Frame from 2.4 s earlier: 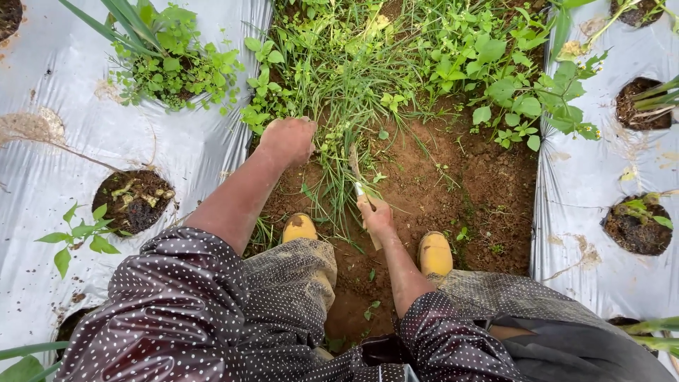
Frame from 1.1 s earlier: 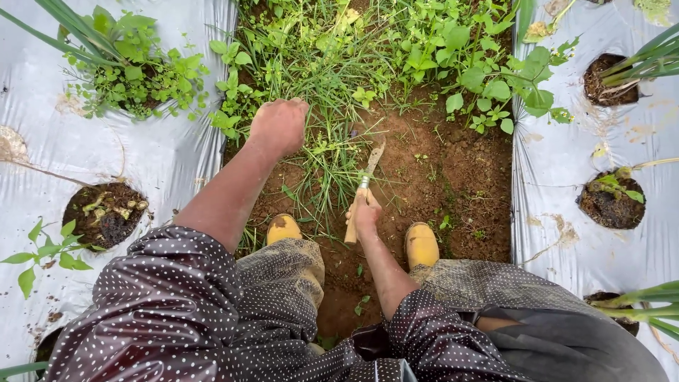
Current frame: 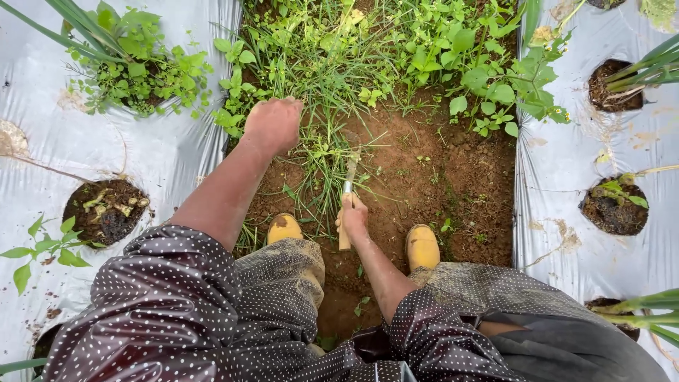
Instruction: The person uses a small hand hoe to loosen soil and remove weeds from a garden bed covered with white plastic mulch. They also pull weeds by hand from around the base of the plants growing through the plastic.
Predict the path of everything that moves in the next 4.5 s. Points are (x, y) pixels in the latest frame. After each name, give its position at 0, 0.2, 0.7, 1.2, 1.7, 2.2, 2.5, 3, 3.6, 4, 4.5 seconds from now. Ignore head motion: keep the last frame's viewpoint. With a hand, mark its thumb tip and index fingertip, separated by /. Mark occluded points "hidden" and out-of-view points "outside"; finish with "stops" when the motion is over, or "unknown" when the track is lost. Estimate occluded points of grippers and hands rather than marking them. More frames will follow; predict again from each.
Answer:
small sickle-shaped hoe with wooden handle: (348, 187) (363, 174) (361, 175) (347, 172) (340, 167) (340, 178) (352, 174) (382, 171) (395, 150) (370, 163) (371, 184)
bunch of cut grass and weeds: (323, 168) (331, 164) (330, 163) (317, 162) (307, 165) (307, 172) (311, 169) (317, 167) stops
left hand: (284, 121)/(297, 113) (285, 122)/(298, 118) (281, 124)/(296, 117) (271, 120)/(285, 111) (253, 119)/(266, 112) (253, 119)/(265, 115) (252, 115)/(265, 109) (271, 121)/(272, 113) (269, 132)/(279, 118) (288, 149)/(285, 128) (315, 172)/(284, 144)
right hand: (346, 198)/(347, 194) (361, 186)/(360, 182) (356, 185)/(359, 181) (345, 182)/(344, 181) (340, 179)/(341, 178) (347, 191)/(349, 182) (350, 186)/(355, 179) (378, 181)/(380, 175) (387, 160)/(389, 156) (368, 174)/(372, 168) (369, 197)/(373, 189)

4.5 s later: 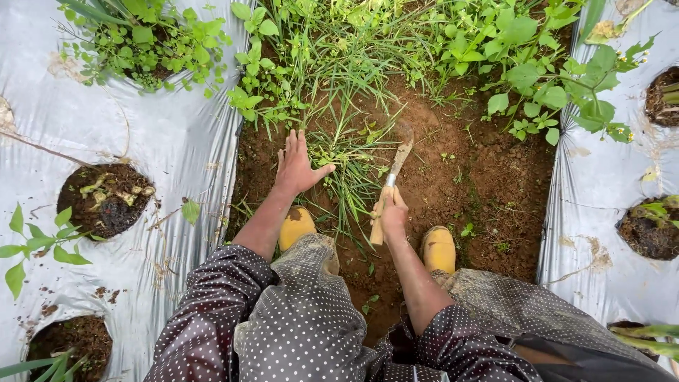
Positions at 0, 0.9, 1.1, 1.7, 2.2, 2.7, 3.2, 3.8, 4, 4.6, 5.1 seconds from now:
small sickle-shaped hoe with wooden handle: (390, 180) (374, 189) (366, 201) (360, 205) (362, 198) (351, 207) (306, 291) (287, 298) (281, 296) (362, 184) (402, 185)
bunch of cut grass and weeds: (344, 162) (341, 160) (341, 162) (339, 154) (327, 145) (260, 167) (216, 316) (244, 327) (246, 329) (264, 286) (264, 286)
left hand: (336, 167)/(302, 132) (348, 181)/(315, 139) (338, 171)/(318, 148) (335, 162)/(323, 127) (322, 146)/(305, 106) (240, 163)/(206, 117) (239, 304)/(182, 288) (248, 339)/(220, 306) (253, 332)/(225, 305) (252, 311)/(242, 271) (256, 308)/(262, 274)
right hand: (388, 194)/(392, 186) (373, 202)/(379, 192) (366, 215)/(373, 202) (363, 220)/(366, 208) (367, 218)/(368, 198) (369, 244)/(358, 199) (338, 312)/(312, 275) (312, 313)/(296, 285) (310, 317)/(292, 286) (367, 206)/(367, 184) (399, 199)/(400, 198)

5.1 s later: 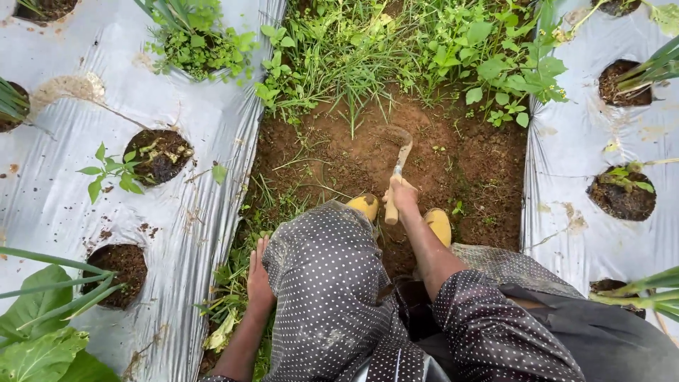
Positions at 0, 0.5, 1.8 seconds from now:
small sickle-shaped hoe with wooden handle: (398, 171) (388, 167) (370, 150)
left hand: (265, 274)/(273, 244) (295, 245)/(275, 224) (284, 282)/(270, 254)
right hand: (395, 182)/(397, 184) (387, 179)/(387, 175) (372, 172)/(375, 156)

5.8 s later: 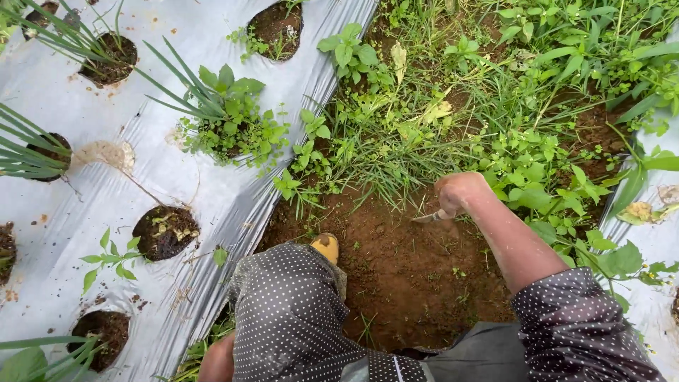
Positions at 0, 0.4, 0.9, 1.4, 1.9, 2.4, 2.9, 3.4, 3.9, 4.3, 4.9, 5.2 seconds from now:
small sickle-shaped hoe with wooden handle: (437, 215) (406, 237) (400, 223) (393, 261) (322, 273) stops
right hand: (452, 209)/(444, 201) (449, 226)/(452, 225) (438, 226)/(443, 228) (408, 246)/(421, 248) (319, 175)/(319, 176) (269, 146)/(262, 138) (257, 143)/(263, 127) (269, 140)/(271, 134) (269, 153)/(271, 140) (263, 151)/(269, 138) (264, 137)/(268, 133) (264, 139)/(270, 124)

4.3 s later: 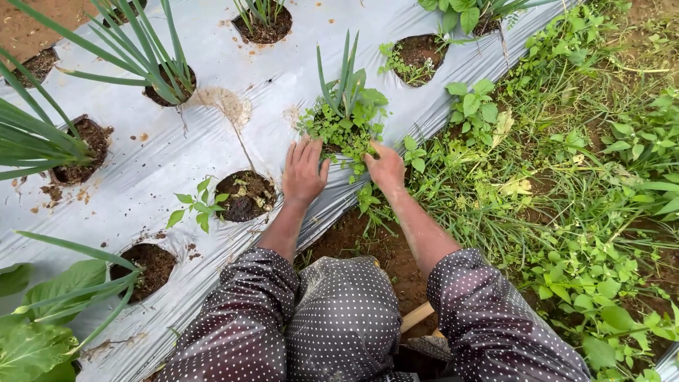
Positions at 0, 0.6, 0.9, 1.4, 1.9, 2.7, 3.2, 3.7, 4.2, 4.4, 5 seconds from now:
handful of small leafy weeds: (362, 139) (362, 139) (362, 139) (362, 133) (378, 133) (389, 141) (367, 153) (371, 143) stops
right hand: (361, 157)/(369, 147) (371, 146)/(373, 142) (370, 147)/(378, 135) (364, 145)/(366, 137) (371, 144)/(373, 145) (371, 156)/(374, 162) (366, 170)/(375, 152) (368, 157)/(369, 154) (359, 157)/(369, 154) (358, 158)/(368, 154) (366, 159)/(369, 155)

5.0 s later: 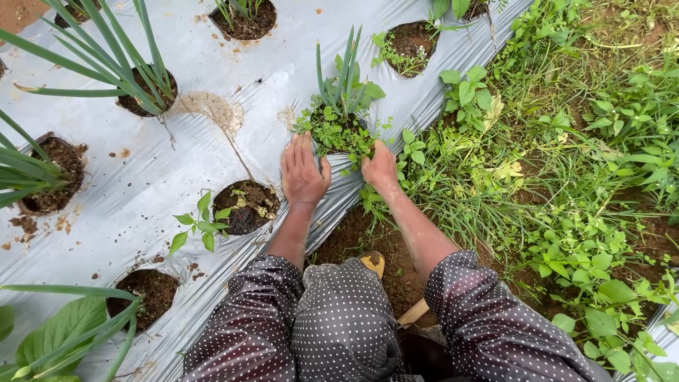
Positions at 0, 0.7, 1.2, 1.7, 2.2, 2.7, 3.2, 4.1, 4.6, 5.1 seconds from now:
handful of small leafy weeds: (365, 143) (364, 144) (363, 136) (367, 135) (365, 131) (361, 132) (385, 132) (374, 138) (394, 128) (402, 133)
right hand: (365, 158)/(368, 153) (367, 159)/(363, 149) (366, 142)/(369, 140) (362, 143)/(365, 147) (362, 137)/(363, 137) (358, 144)/(359, 139) (367, 130)/(392, 137) (363, 145)/(366, 139) (375, 126)/(401, 136) (390, 141)/(403, 142)

